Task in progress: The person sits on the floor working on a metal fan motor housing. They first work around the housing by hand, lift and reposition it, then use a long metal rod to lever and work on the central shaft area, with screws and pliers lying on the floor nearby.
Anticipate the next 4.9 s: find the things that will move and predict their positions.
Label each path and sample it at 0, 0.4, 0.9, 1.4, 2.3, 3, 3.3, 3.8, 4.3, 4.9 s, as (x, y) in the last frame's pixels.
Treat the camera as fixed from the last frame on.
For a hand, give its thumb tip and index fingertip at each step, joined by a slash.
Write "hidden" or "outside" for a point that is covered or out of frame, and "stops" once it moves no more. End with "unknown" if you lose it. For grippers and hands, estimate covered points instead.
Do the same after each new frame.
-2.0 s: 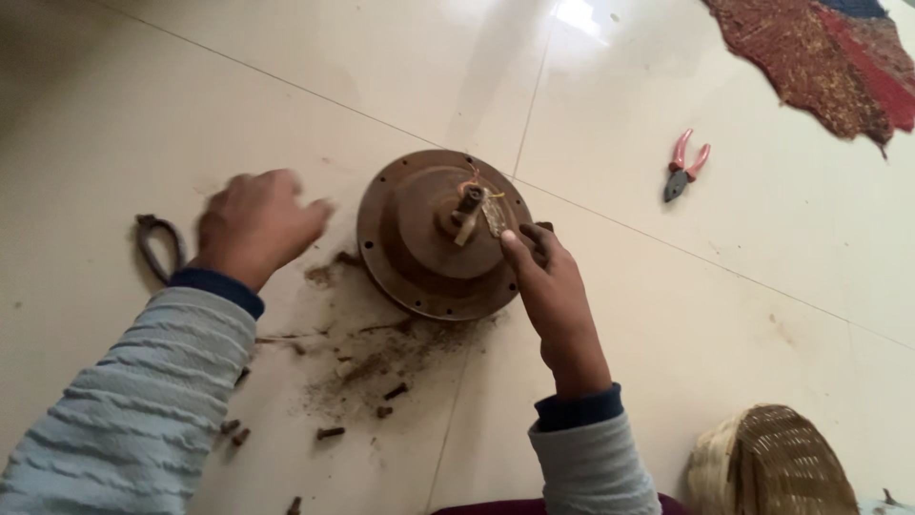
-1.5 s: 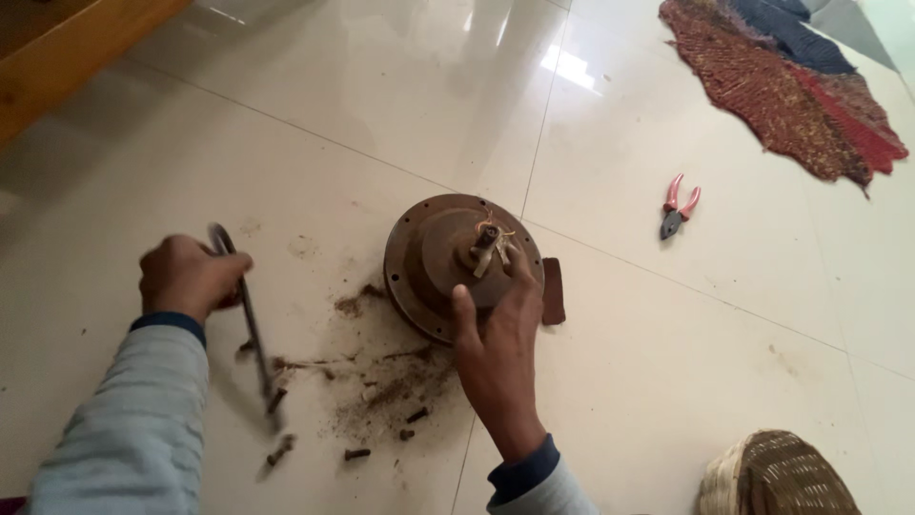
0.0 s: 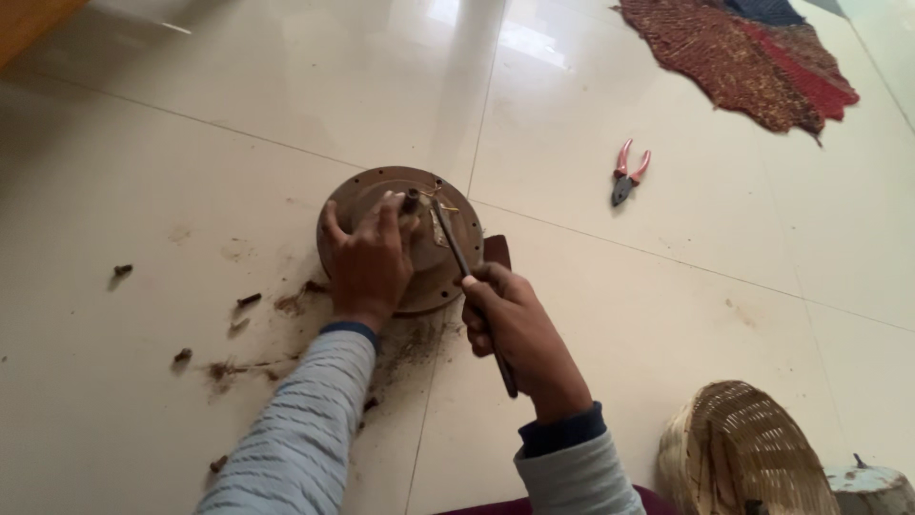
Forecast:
long metal rod with loop handle: (473, 293) (471, 295) (471, 296) (467, 300) (465, 300) (465, 301) (463, 299) (457, 302) (458, 286) (449, 284)
right hand: (471, 281)/(462, 291) (470, 286)/(450, 293) (468, 293)/(447, 294) (467, 293)/(447, 296) (469, 295)/(449, 295) (471, 294)/(453, 297) (469, 298)/(451, 302) (460, 298)/(447, 305) (454, 288)/(461, 316) (464, 275)/(452, 299)

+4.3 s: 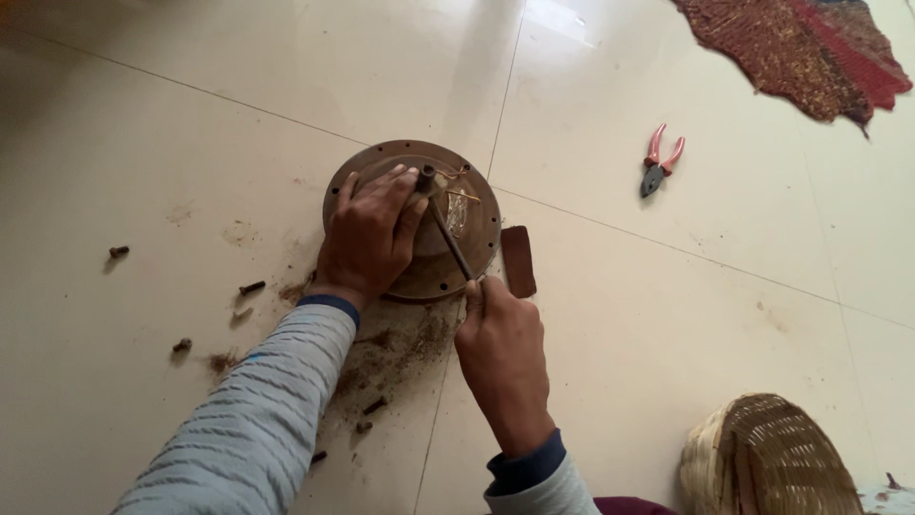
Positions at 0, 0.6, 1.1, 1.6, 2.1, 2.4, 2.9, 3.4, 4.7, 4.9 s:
long metal rod with loop handle: (482, 295) (478, 296) (486, 282) (488, 288) (489, 284) (484, 284) (490, 272) (490, 271) (483, 283) (480, 283)
left hand: (419, 199)/(413, 173) (422, 193)/(415, 168) (422, 194)/(415, 168) (420, 194)/(414, 168) (419, 193)/(413, 168) (418, 193)/(414, 168) (419, 193)/(413, 167) (426, 195)/(413, 163) (425, 139)/(415, 160) (421, 141)/(428, 160)
right hand: (470, 282)/(475, 312) (481, 268)/(467, 294) (481, 266)/(474, 274) (480, 271)/(463, 287) (481, 269)/(467, 284) (480, 271)/(468, 287) (487, 263)/(474, 269) (482, 253)/(475, 257) (487, 270)/(460, 253) (486, 269)/(459, 254)

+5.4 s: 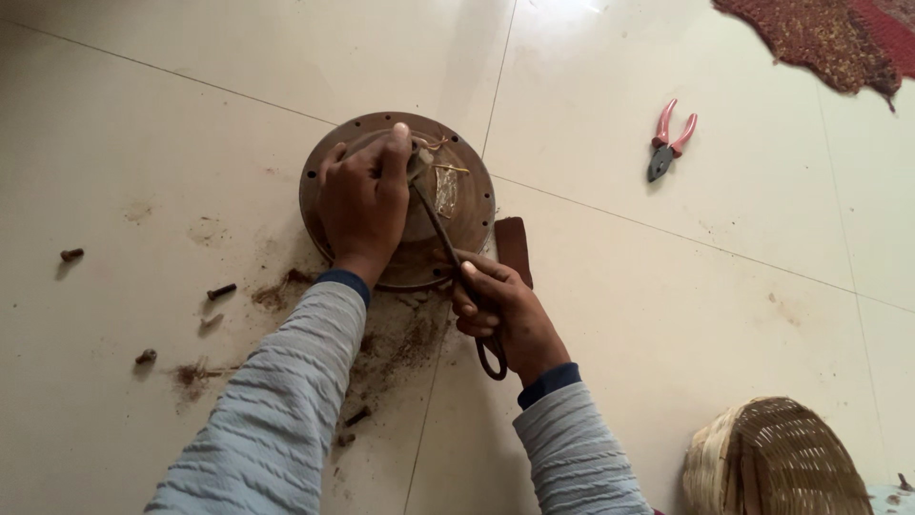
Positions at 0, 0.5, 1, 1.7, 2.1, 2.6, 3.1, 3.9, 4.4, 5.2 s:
long metal rod with loop handle: (462, 273) (462, 274) (471, 272) (473, 268) (476, 282) (469, 277) (463, 274) (461, 277) (461, 277) (487, 259)
left hand: (398, 128)/(409, 167) (397, 127)/(413, 148) (399, 127)/(415, 151) (401, 128)/(412, 163) stops
right hand: (472, 266)/(442, 250) (470, 265)/(442, 248) (478, 259)/(456, 259) (466, 263)/(462, 260) (462, 258)/(447, 261) (461, 261)/(452, 253) (460, 263)/(440, 268) (456, 265)/(437, 271) (457, 265)/(438, 269) (468, 239)/(474, 255)

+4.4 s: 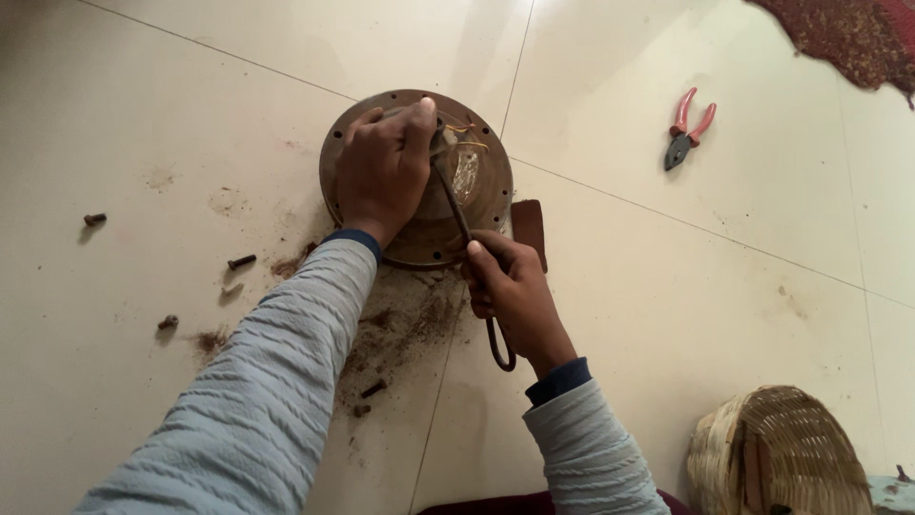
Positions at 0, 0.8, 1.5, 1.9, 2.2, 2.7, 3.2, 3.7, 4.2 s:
long metal rod with loop handle: (475, 257) (503, 240) (492, 252) (490, 257) (489, 257) (504, 259) (482, 256) (466, 259) (460, 265)
left hand: (424, 99)/(430, 140) (423, 101)/(432, 137) (425, 103)/(435, 128) (424, 106)/(433, 122) (422, 106)/(433, 129) (423, 107)/(434, 123) (428, 99)/(438, 109) (427, 102)/(437, 108) (439, 108)/(441, 133)
right hand: (472, 246)/(452, 249) (485, 220)/(490, 236) (477, 219)/(476, 235) (476, 225)/(478, 244) (472, 224)/(474, 242) (479, 218)/(482, 244) (470, 213)/(468, 245) (467, 218)/(463, 251) (465, 212)/(441, 239)

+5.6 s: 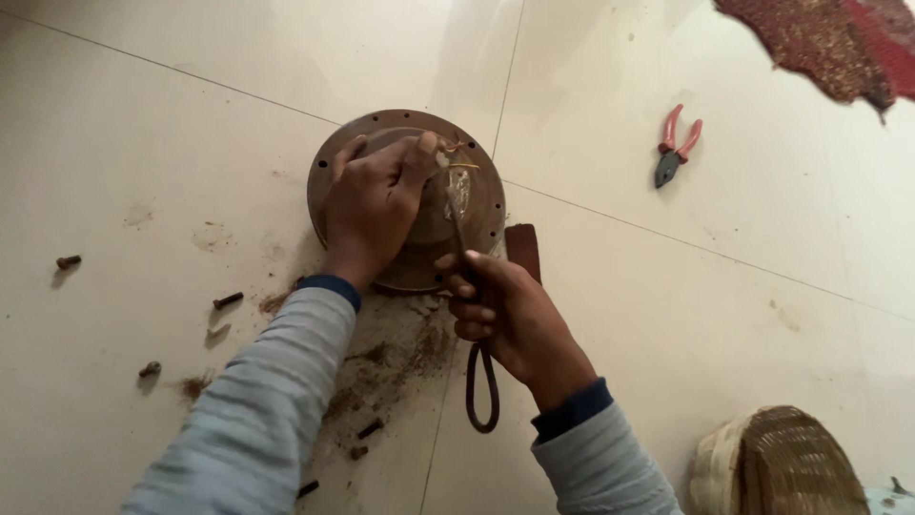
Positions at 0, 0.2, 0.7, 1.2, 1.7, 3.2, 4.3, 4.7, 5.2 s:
long metal rod with loop handle: (469, 298) (477, 301) (451, 291) (487, 322) (480, 308) (510, 241) (498, 255) stops
left hand: (429, 138)/(436, 141) (413, 189)/(380, 175) (447, 292)/(464, 314) (384, 135)/(376, 103) (381, 139)/(404, 131) (399, 135)/(395, 123) (380, 145)/(386, 128) (377, 158)/(379, 136) (379, 161)/(383, 141)
right hand: (476, 254)/(450, 271) (491, 250)/(464, 264) (449, 305)/(422, 304) (505, 317)/(475, 365) (494, 312)/(469, 355) (515, 236)/(530, 286) (506, 252)/(516, 296) (504, 247)/(515, 293) (509, 241)/(524, 287)

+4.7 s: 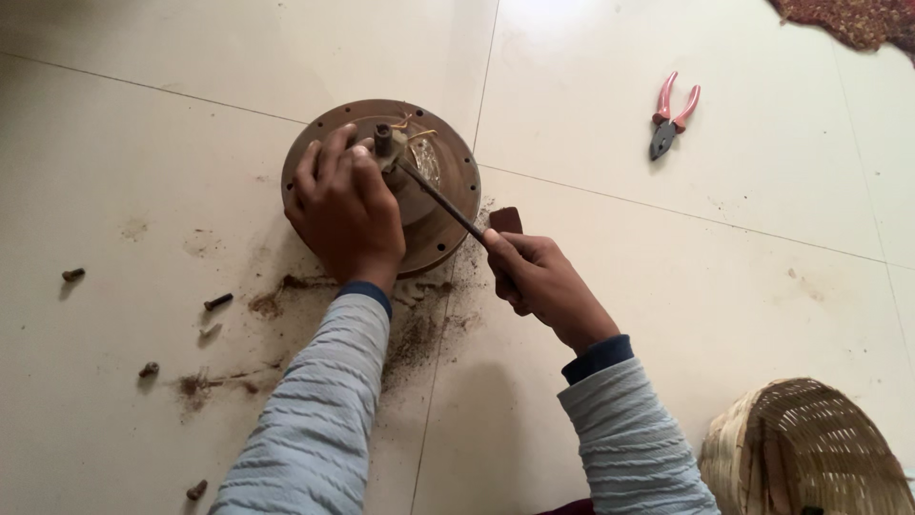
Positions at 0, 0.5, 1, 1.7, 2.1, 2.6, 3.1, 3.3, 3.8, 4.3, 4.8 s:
long metal rod with loop handle: (483, 239) (486, 237) (475, 256) (483, 239) (484, 239) (483, 240) (482, 241) (482, 240) (486, 238) (499, 228) (490, 236)

